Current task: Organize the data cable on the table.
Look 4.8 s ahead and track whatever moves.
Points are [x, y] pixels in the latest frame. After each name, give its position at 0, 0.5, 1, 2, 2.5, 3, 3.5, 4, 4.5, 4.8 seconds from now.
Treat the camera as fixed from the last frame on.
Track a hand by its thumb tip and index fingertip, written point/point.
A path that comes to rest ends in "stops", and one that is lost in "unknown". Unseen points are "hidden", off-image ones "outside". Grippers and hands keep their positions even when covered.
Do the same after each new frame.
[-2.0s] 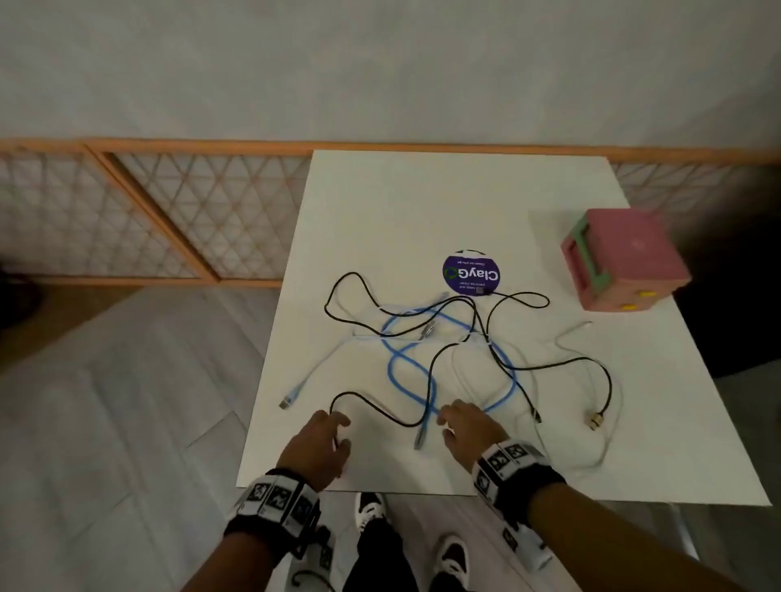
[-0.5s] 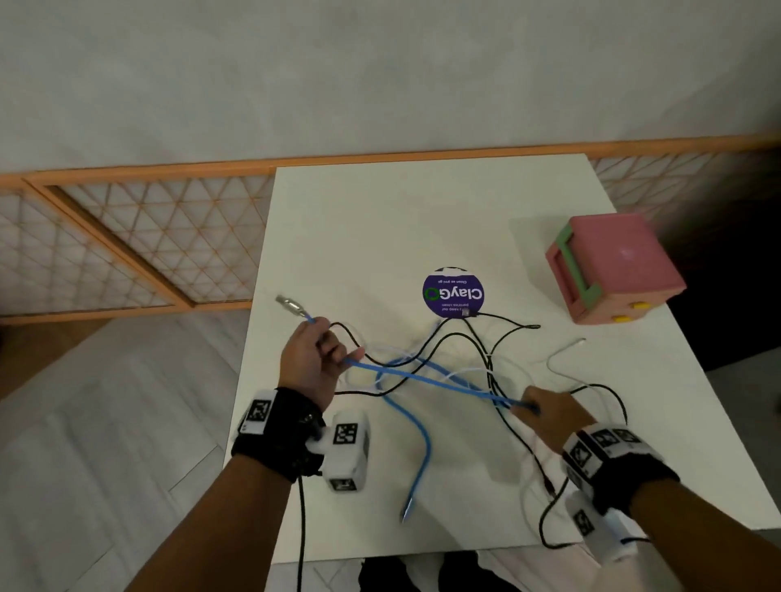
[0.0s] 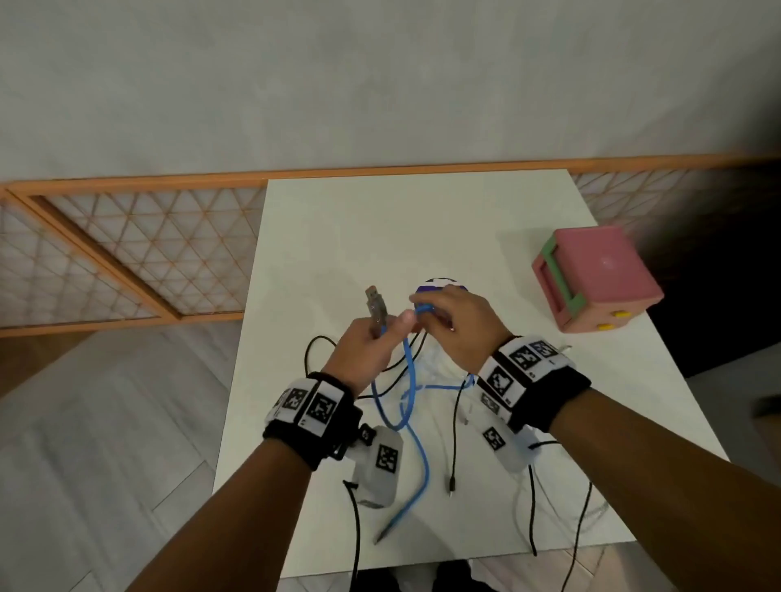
thick blue USB cable: [421, 366] [406, 291] [401, 354] [426, 391] [419, 388] [396, 417] [432, 402] [434, 399] stops
short black USB cable: [458, 409] [458, 409] [458, 409] [479, 358] [392, 311] [385, 386] [378, 340] [334, 385] [334, 384] [334, 373]
thin white USB cable: [567, 527] [567, 527] [567, 527] [567, 527] [567, 527] [567, 527] [567, 527] [567, 527] [567, 527] [575, 368]
left hand: [418, 310]/[424, 337] [307, 276]/[328, 300] [287, 352]/[303, 361] [280, 377]/[283, 397] [339, 300]/[368, 316] [305, 319]/[306, 337] [273, 320]/[264, 347] [201, 319]/[237, 336] [208, 327]/[232, 337] [204, 289]/[225, 327]
right hand: [420, 311]/[410, 294] [514, 328]/[515, 341] [602, 391]/[623, 411] [505, 324]/[504, 327] [403, 328]/[382, 295] [393, 402]/[403, 418] [487, 318]/[511, 333] [506, 404]/[510, 399] [483, 406]/[494, 406] [509, 377]/[517, 377]

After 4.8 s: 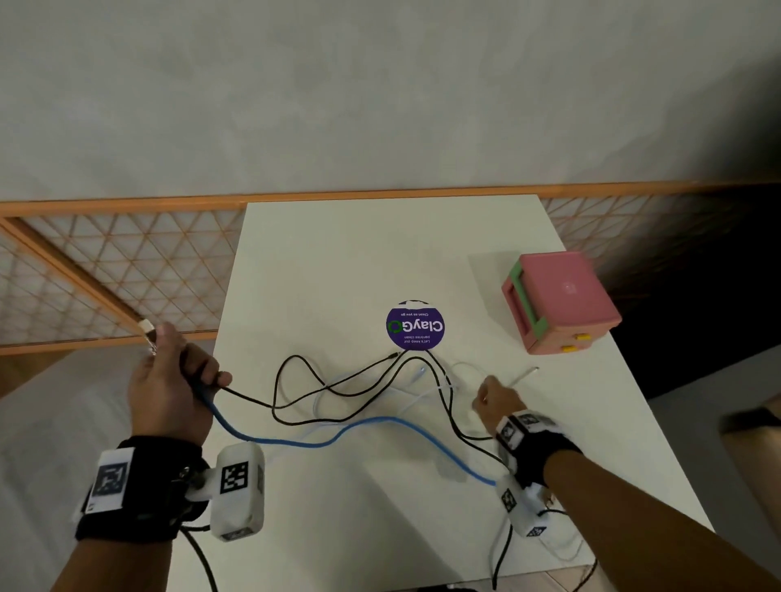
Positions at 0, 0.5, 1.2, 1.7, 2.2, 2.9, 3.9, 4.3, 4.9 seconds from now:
thick blue USB cable: [397, 421] [420, 421] [404, 395] [413, 402] [360, 428] [398, 400] [386, 430] [319, 443] [289, 463]
short black USB cable: [299, 399] [285, 383] [297, 372] [307, 386] [332, 428] [305, 400] [226, 416] [213, 439] [200, 451]
thin white USB cable: [519, 397] [517, 386] [483, 380] [499, 394] [383, 429] [437, 448] [390, 420] [296, 429] [259, 428]
left hand: [162, 320]/[182, 358] [199, 267]/[225, 298] [233, 292]/[250, 326] [283, 312]/[304, 327] [327, 347]/[343, 355] [249, 327]/[258, 338] [76, 398]/[85, 398] [52, 408]/[78, 425] [45, 443]/[77, 449]
right hand: [474, 400]/[482, 400] [489, 325]/[487, 325] [477, 355]/[483, 349] [465, 321]/[458, 331] [368, 414]/[350, 410] [422, 444]/[421, 445] [547, 443]/[544, 426] [357, 415]/[344, 414] [309, 414]/[316, 411]

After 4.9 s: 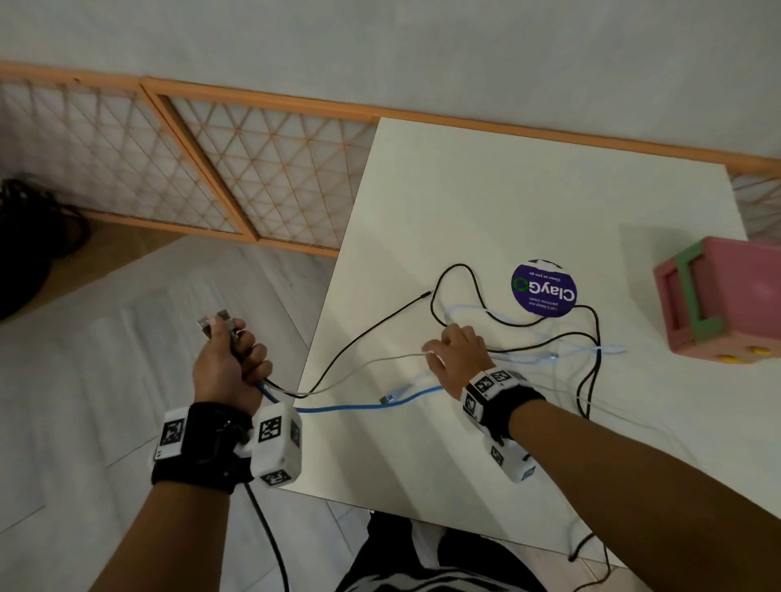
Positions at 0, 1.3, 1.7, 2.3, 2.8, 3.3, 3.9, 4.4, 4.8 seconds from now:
thick blue USB cable: [415, 394] [491, 398] [540, 417] [580, 444] [591, 456] [605, 426] [562, 426] [581, 450] [555, 429]
short black USB cable: [336, 359] [464, 361] [428, 331] [444, 311] [458, 294] [459, 279] [441, 298] [442, 273] [393, 298]
thin white USB cable: [409, 355] hidden [559, 403] [589, 418] [615, 430] [658, 455] [633, 444] [617, 437] [567, 412]
pale blue USB cable: [525, 361] [482, 342] [519, 365] [550, 283] [551, 281] [610, 203] [532, 341] [623, 321] [588, 362]
long black cable with gold plugs: [512, 326] [512, 326] [512, 326] [512, 326] [512, 326] [601, 344] [551, 330] stops
left hand: [214, 315]/[241, 328] [445, 258]/[450, 292] [374, 250]/[374, 291] [554, 258]/[545, 293] [442, 213]/[456, 240] [455, 253]/[455, 267] [499, 294]/[501, 316] [446, 284]/[447, 309] [307, 238]/[324, 266]
right hand: [432, 352]/[431, 350] [477, 351]/[475, 354] [604, 393]/[634, 416] [566, 286]/[546, 274] [644, 322]/[652, 330] [649, 242]/[653, 249] [545, 351]/[538, 346] [725, 275]/[729, 306] [701, 416]/[715, 431]

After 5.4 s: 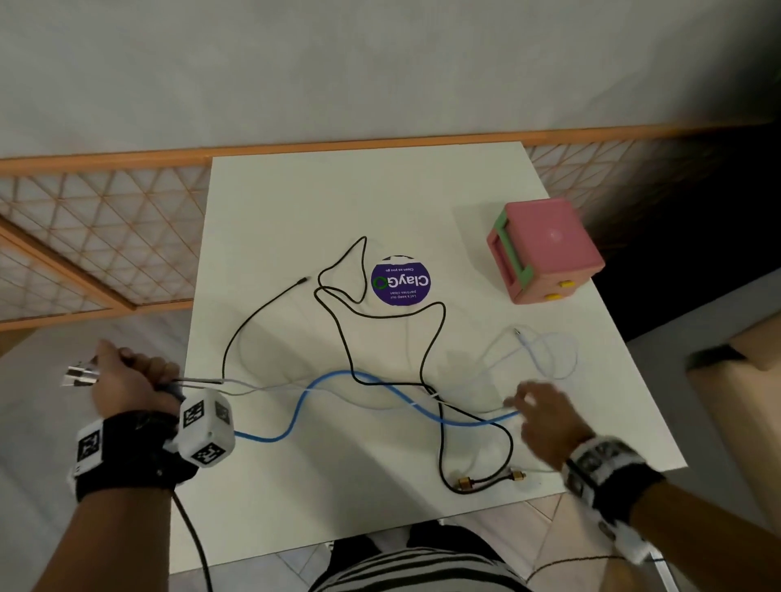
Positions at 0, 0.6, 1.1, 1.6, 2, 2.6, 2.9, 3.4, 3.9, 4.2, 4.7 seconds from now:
thick blue USB cable: [409, 402] [393, 392] [396, 332] [327, 367] [360, 367] [373, 362] [384, 357] [385, 368] [386, 365] [404, 374] [389, 377]
short black USB cable: [232, 338] [237, 338] [244, 322] [269, 324] [289, 326] [269, 346] [272, 339] [274, 338] [238, 347] [265, 334] [309, 311]
thin white USB cable: [390, 409] [362, 404] [350, 369] [380, 385] [407, 399] [373, 377] [377, 376] [384, 382] [361, 370] [352, 368] [421, 400]
pale blue USB cable: [433, 393] [418, 396] [409, 351] [502, 325] [475, 325] [419, 335] [426, 334] [437, 338] [437, 355] [443, 359] [423, 341]
long black cable with gold plugs: [384, 319] [380, 318] [361, 309] [349, 260] [344, 305] [368, 329] [377, 329] [385, 330] [367, 335] [372, 351] [359, 345]
left hand: [104, 343]/[132, 362] [151, 301]/[173, 329] [173, 248]/[187, 281] [327, 264]/[320, 295] [196, 235]/[223, 263] [118, 234]/[153, 261] [128, 234]/[160, 260] [113, 232]/[143, 259] [57, 266]/[95, 285] [150, 257]/[184, 277] [283, 227]/[293, 244]
right hand: [533, 422]/[510, 390] [474, 407]/[477, 416] [442, 242]/[434, 256] [318, 292]/[309, 293] [394, 352]/[401, 353] [516, 405]/[502, 389] [502, 410]/[504, 392] [570, 368]/[565, 360] [632, 361]/[620, 361] [537, 324]/[539, 320] [467, 248]/[453, 246]

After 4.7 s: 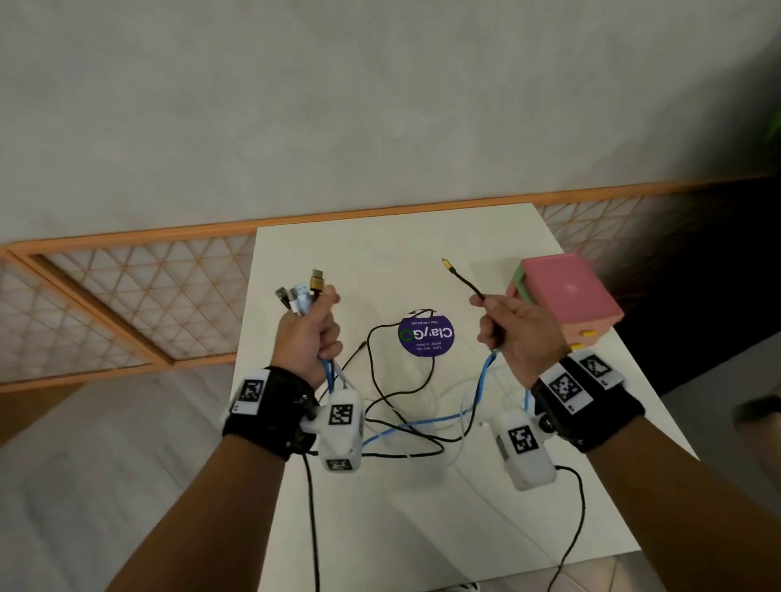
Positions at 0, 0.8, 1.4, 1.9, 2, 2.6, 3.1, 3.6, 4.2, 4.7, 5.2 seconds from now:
thick blue USB cable: [421, 422] [424, 425] [410, 426] [425, 431] [454, 409] [422, 417] [418, 415] [380, 436] [411, 413] [393, 420] [350, 444]
short black USB cable: [348, 361] [353, 363] [360, 355] [331, 382] [323, 391] [329, 383] [318, 394] [321, 392] [310, 407] [281, 422] [291, 406]
thin white USB cable: [451, 446] hidden hidden [389, 404] [377, 394] [375, 394] [376, 396] [367, 397] [427, 404] [381, 410] [346, 415]
pale blue USB cable: [451, 388] [448, 384] [507, 368] [454, 374] [454, 372] [472, 366] [432, 372] [448, 362] [431, 371] [418, 375] [464, 360]
long black cable with gold plugs: [390, 393] [390, 379] [384, 371] [382, 357] [382, 355] [381, 367] [372, 371] [356, 351] [373, 371] [366, 378] [317, 378]
left hand: [327, 288]/[335, 303] [319, 276]/[329, 296] [323, 275]/[320, 293] [229, 279]/[242, 294] [209, 298]/[222, 314] [258, 323]/[268, 336] [224, 332]/[236, 346] [257, 334]/[270, 345] [201, 346]/[218, 363] [165, 364]/[189, 378] [227, 322]/[247, 340]
right hand: [487, 302]/[475, 301] [470, 377]/[466, 339] [423, 371]/[423, 370] [513, 394]/[508, 400] [567, 402]/[564, 411] [444, 378]/[441, 349] [526, 389]/[518, 386] [368, 373]/[373, 355] [555, 354]/[546, 358] [555, 400]/[575, 385] [296, 392]/[304, 305]

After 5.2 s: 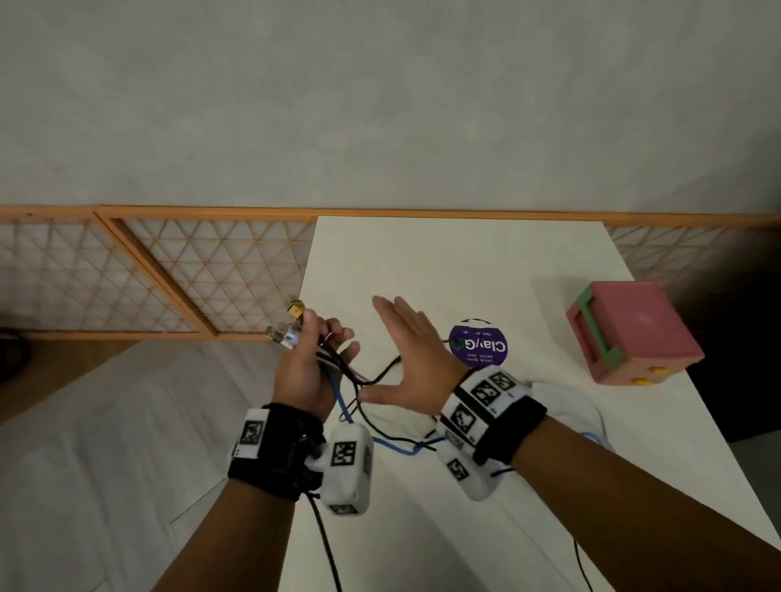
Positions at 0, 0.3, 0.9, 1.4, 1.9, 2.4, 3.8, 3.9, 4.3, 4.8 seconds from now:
thick blue USB cable: [412, 450] [413, 445] [428, 411] [446, 400] [457, 452] [452, 443] [463, 429] stops
short black USB cable: [356, 403] [373, 387] [380, 393] [387, 379] [399, 405] [387, 391] [346, 420] [344, 418] [328, 416] [318, 416]
thin white USB cable: [408, 420] [389, 420] [416, 408] [434, 395] [453, 424] [441, 403] [451, 417] [452, 416] [445, 410] [449, 418]
pale blue USB cable: [543, 385] [499, 386] [502, 378] [517, 387] [508, 382] [500, 379] [512, 394] [513, 394] [511, 393] [503, 393]
long black cable with gold plugs: [384, 378] [415, 359] [410, 380] [441, 393] [448, 411] [451, 407] [485, 391] [487, 387] [486, 381] [483, 400]
left hand: [304, 310]/[322, 331] [326, 302]/[341, 327] [327, 321]/[304, 342] [263, 302]/[244, 335] [296, 301]/[280, 330] [274, 298]/[257, 332] [235, 308]/[223, 340] [232, 309]/[221, 340] [212, 314]/[204, 343] [202, 321]/[192, 348]
right hand: [362, 389]/[377, 302] [354, 405]/[350, 381] [414, 419]/[443, 434] [486, 418]/[488, 413] [500, 450]/[491, 429] [475, 437]/[475, 440] [584, 408]/[578, 425] [585, 398]/[583, 420] [596, 407]/[592, 416] [622, 432]/[622, 435]

